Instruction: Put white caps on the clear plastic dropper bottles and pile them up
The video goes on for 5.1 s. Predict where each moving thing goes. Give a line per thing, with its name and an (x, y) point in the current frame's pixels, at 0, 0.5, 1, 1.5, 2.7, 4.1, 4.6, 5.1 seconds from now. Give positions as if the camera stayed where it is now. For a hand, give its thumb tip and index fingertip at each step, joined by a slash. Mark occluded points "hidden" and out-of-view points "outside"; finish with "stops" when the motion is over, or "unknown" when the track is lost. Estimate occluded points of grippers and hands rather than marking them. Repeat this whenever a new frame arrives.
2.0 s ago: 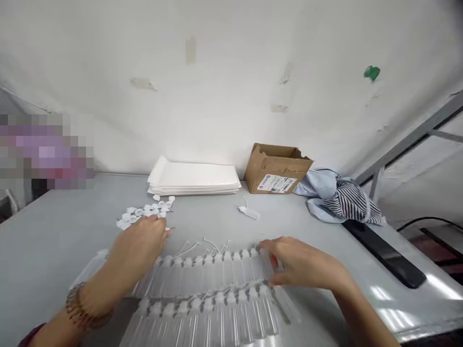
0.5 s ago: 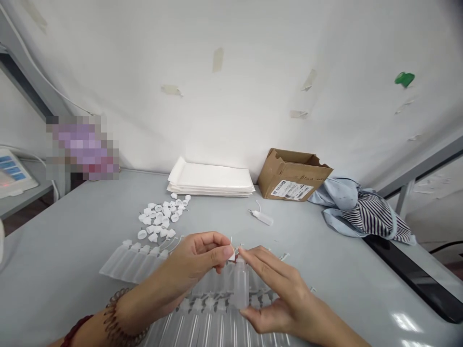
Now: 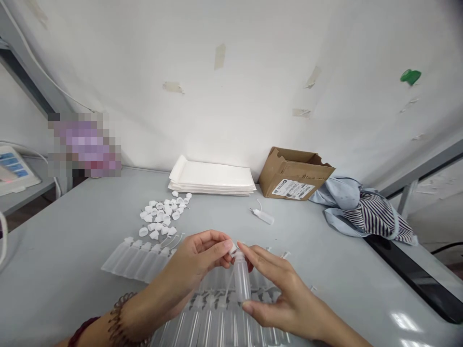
clear plastic dropper bottle: (242, 279) (240, 275) (240, 266) (242, 261) (251, 257) (253, 266) (251, 267) (253, 262)
white needle-tip cap: (233, 249) (231, 249) (228, 246) (228, 250) (234, 257) (235, 272) (234, 268) (235, 264)
left hand: (234, 240)/(235, 247) (234, 242)/(233, 240) (229, 239)/(230, 236) (230, 243)/(229, 247) (236, 257)/(237, 258) (239, 277)/(225, 293) (241, 260)/(234, 296) (241, 273)/(224, 295)
right hand: (244, 305)/(235, 242) (248, 299)/(232, 249) (253, 284)/(241, 253) (252, 287)/(243, 271) (258, 258)/(249, 250) (256, 271)/(249, 262) (255, 275)/(249, 262) (255, 271)/(251, 261)

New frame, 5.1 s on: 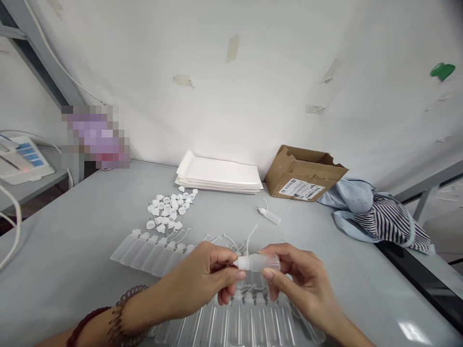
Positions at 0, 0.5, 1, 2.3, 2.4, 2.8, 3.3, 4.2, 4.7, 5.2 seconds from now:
clear plastic dropper bottle: (262, 262) (261, 263) (261, 266) (271, 219) (270, 219) (273, 224) stops
white needle-tip cap: (243, 262) (242, 261) (241, 268) (260, 214) (259, 215) (262, 218) stops
left hand: (248, 272)/(231, 293) (246, 262)/(232, 292) (247, 271)/(237, 292) (181, 209)/(177, 213) (182, 208)/(178, 213) (185, 211)/(182, 217) (189, 213)/(187, 218) (190, 212)/(190, 215) stops
right hand: (262, 271)/(259, 261) (261, 272)/(260, 259) (263, 275)/(258, 263) (274, 222)/(276, 223) (273, 223)/(274, 223) (282, 218)/(282, 217) (284, 263)/(278, 254) (284, 289)/(269, 256) stops

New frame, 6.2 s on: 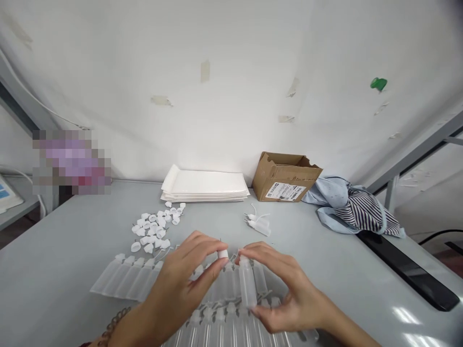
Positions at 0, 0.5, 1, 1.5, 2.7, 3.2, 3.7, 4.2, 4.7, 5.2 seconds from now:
clear plastic dropper bottle: (247, 283) (241, 290) (241, 295) (237, 292) (246, 272) (245, 263) (245, 280) (246, 278) (244, 276) (246, 271)
white needle-tip cap: (223, 254) (225, 259) (227, 259) (227, 263) (227, 265) (228, 265) (225, 288) (226, 282) (227, 279) (228, 272)
left hand: (222, 257)/(229, 252) (230, 264)/(233, 257) (232, 266)/(238, 255) (229, 259)/(231, 259) (228, 259)/(225, 262) (229, 268)/(229, 268) (231, 273)/(228, 315) (234, 290)/(222, 304) (237, 289)/(221, 288) (235, 272)/(231, 275)
right hand: (253, 308)/(239, 253) (243, 324)/(233, 254) (246, 326)/(236, 266) (245, 328)/(230, 274) (255, 289)/(249, 275) (252, 267)/(242, 258) (251, 285)/(242, 272) (252, 281)/(243, 277) (248, 274)/(240, 280) (250, 273)/(243, 274)

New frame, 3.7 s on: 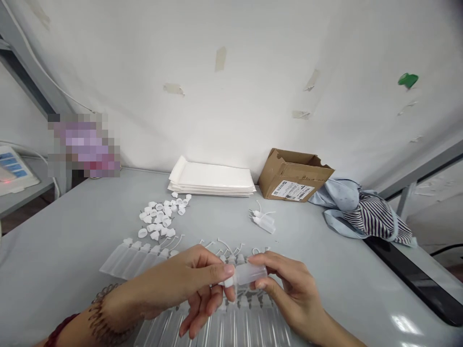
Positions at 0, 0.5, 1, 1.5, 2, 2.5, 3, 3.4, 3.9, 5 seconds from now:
clear plastic dropper bottle: (250, 274) (250, 272) (248, 270) (250, 266) (248, 264) (252, 278) (254, 270) stops
white needle-tip cap: (229, 280) (231, 274) (231, 272) (233, 265) (234, 264) (235, 271) (235, 267) stops
left hand: (237, 266)/(231, 306) (238, 282)/(225, 295) (241, 282)/(225, 279) (240, 266)/(236, 268) (232, 275)/(240, 263) (240, 258)/(232, 296) (234, 274)/(237, 276) (228, 272)/(238, 271) (232, 258)/(222, 288) (234, 272)/(235, 276)
right hand: (255, 280)/(248, 266) (256, 275)/(248, 271) (253, 268)/(244, 274) (255, 268)/(248, 268) (251, 260)/(244, 270) (260, 290)/(259, 271) (259, 281)/(257, 264) (252, 271)/(245, 270) (252, 279)/(253, 266) (253, 273)/(253, 269)

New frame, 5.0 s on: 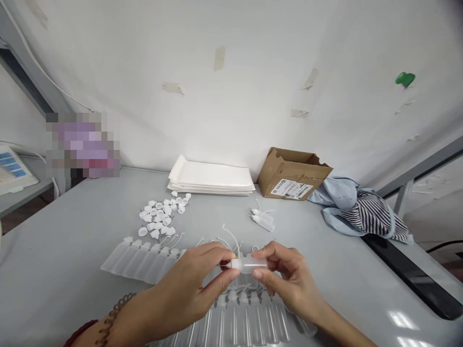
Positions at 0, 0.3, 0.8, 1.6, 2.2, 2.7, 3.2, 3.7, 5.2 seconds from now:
clear plastic dropper bottle: (251, 265) (250, 270) (247, 267) (249, 258) (259, 228) (261, 232) (265, 225) stops
white needle-tip cap: (236, 264) (233, 270) (232, 267) (234, 254) (249, 222) (251, 223) (255, 218) stops
left hand: (233, 269)/(235, 272) (240, 267)/(232, 298) (235, 267)/(226, 298) (233, 255)/(229, 273) (185, 214)/(186, 211) (185, 219)/(186, 225) (179, 221)/(185, 227) (175, 222)/(185, 224) (254, 278)/(253, 282)
right hand: (252, 269)/(252, 266) (251, 280)/(250, 266) (247, 273)/(249, 266) (249, 263)/(246, 252) (261, 232)/(261, 228) (259, 230)/(261, 229) (263, 222)/(264, 224) (261, 255)/(260, 252) (258, 272)/(254, 252)

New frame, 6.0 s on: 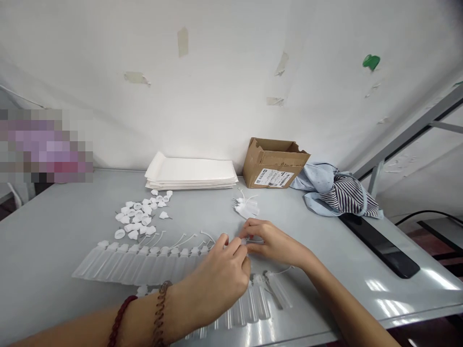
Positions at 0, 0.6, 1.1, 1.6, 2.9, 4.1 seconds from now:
clear plastic dropper bottle: (246, 253) (246, 255) (243, 250) (230, 252) (242, 239) (230, 244)
white needle-tip cap: (164, 215) (164, 215) (164, 215) (164, 215) (165, 214) (207, 234)
left hand: (237, 264)/(238, 270) (246, 263)/(240, 261) (246, 264)/(243, 242) (229, 266)/(230, 237) (158, 212)/(165, 217) (212, 236)/(214, 232)
right hand: (243, 246)/(237, 244) (246, 238)/(242, 247) (248, 232)/(239, 232) (236, 246)/(229, 231) (234, 239)/(226, 222) (227, 251)/(219, 233)

